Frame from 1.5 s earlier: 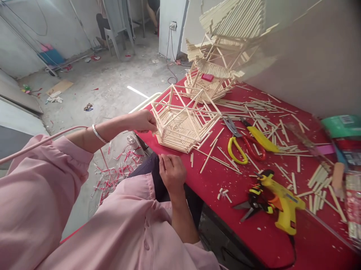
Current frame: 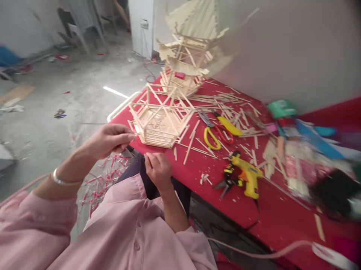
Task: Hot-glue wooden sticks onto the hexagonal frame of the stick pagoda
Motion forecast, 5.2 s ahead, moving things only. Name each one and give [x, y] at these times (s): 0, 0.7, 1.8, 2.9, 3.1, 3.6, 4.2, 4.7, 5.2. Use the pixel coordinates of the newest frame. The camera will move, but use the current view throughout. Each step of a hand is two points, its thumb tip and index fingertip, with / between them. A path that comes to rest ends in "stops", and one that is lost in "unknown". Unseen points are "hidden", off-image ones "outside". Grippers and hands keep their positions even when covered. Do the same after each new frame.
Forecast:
short wooden stick: hidden hidden hidden [189, 155] [180, 158] [179, 162] [176, 161] [177, 161] [180, 162]
left hand: [140, 139]/[131, 144] [161, 157]/[159, 155] [179, 159]/[173, 161] [179, 157]/[178, 158] [180, 158]/[179, 160] [181, 159]/[179, 161] [181, 157]/[177, 161] [182, 156]/[177, 161] [181, 163]/[178, 161]
right hand: [147, 157]/[145, 154] [245, 172]/[248, 177] [251, 169]/[257, 169] [193, 157]/[190, 149] [179, 163]/[178, 160] [179, 164]/[178, 162] [177, 164]/[177, 161] [177, 163]/[177, 161] [182, 166]/[180, 165]

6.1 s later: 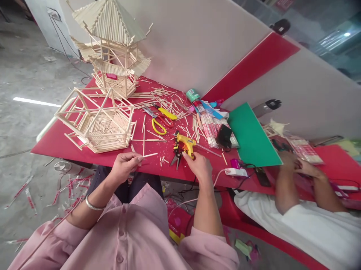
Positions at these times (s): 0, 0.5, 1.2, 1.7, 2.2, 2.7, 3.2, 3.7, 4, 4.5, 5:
yellow hot glue gun: [188, 144] [201, 157] [199, 161] stops
black and yellow snips: [178, 152] [178, 152] [179, 153] [178, 140] [180, 156] [154, 171] [152, 173] [152, 170] [154, 169] [156, 168] [157, 175]
short wooden stick: [148, 156] [155, 159] [145, 155] [144, 151] [144, 146] [144, 153] [142, 155] [143, 158] [143, 158] [142, 162] [140, 158]
left hand: [143, 157]/[140, 165] [147, 162]/[146, 167] [140, 159]/[140, 164] [140, 155]/[140, 159] [139, 151]/[140, 157] [144, 155]/[142, 161] [140, 158]/[136, 169] [144, 160]/[136, 170] [143, 157]/[140, 166] [145, 162]/[139, 170] [140, 157]/[139, 166]
right hand: [186, 152]/[190, 157] [207, 168]/[208, 165] [188, 143]/[171, 137] [192, 142]/[182, 127] [176, 172]/[171, 165] [156, 186]/[146, 169] [155, 187]/[144, 166] [154, 187]/[147, 173] [155, 185]/[149, 164] [157, 183]/[152, 163] [159, 191]/[153, 181]

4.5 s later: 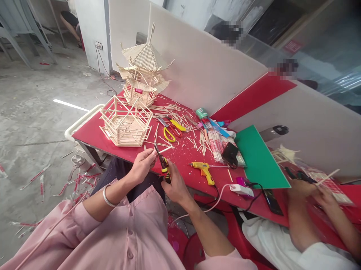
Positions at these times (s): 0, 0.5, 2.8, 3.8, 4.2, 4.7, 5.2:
yellow hot glue gun: [204, 170] [204, 170] [195, 163] [141, 145] [140, 144] stops
black and yellow snips: [164, 166] [165, 172] [173, 136] stops
short wooden stick: [157, 152] [155, 150] [128, 150] [122, 144] stops
left hand: [160, 151]/[152, 160] [156, 149]/[152, 158] [130, 150]/[128, 148] [121, 143]/[121, 147] [121, 142]/[120, 149] [122, 142]/[122, 148] [122, 142]/[124, 146]
right hand: [163, 180]/[162, 161] [165, 186]/[160, 177] [188, 171]/[193, 169] [140, 152]/[147, 155] [139, 150]/[149, 150] [140, 149]/[148, 149] [142, 148]/[148, 148]

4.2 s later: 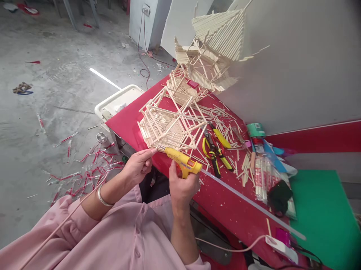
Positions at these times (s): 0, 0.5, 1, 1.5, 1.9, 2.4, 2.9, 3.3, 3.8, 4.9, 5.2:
yellow hot glue gun: [183, 161] [181, 160] [181, 159] [181, 159] [182, 159] [181, 159] [181, 159] [183, 160] [209, 189] [224, 199] [224, 199]
right hand: [173, 161]/[185, 165] [176, 161]/[185, 164] [178, 161]/[186, 163] [179, 162]/[185, 164] [178, 162]/[185, 165] [177, 161]/[185, 165] [177, 161]/[186, 164] [174, 161]/[185, 162] [204, 194]/[204, 198] [188, 180]/[189, 176] [160, 155]/[160, 149]

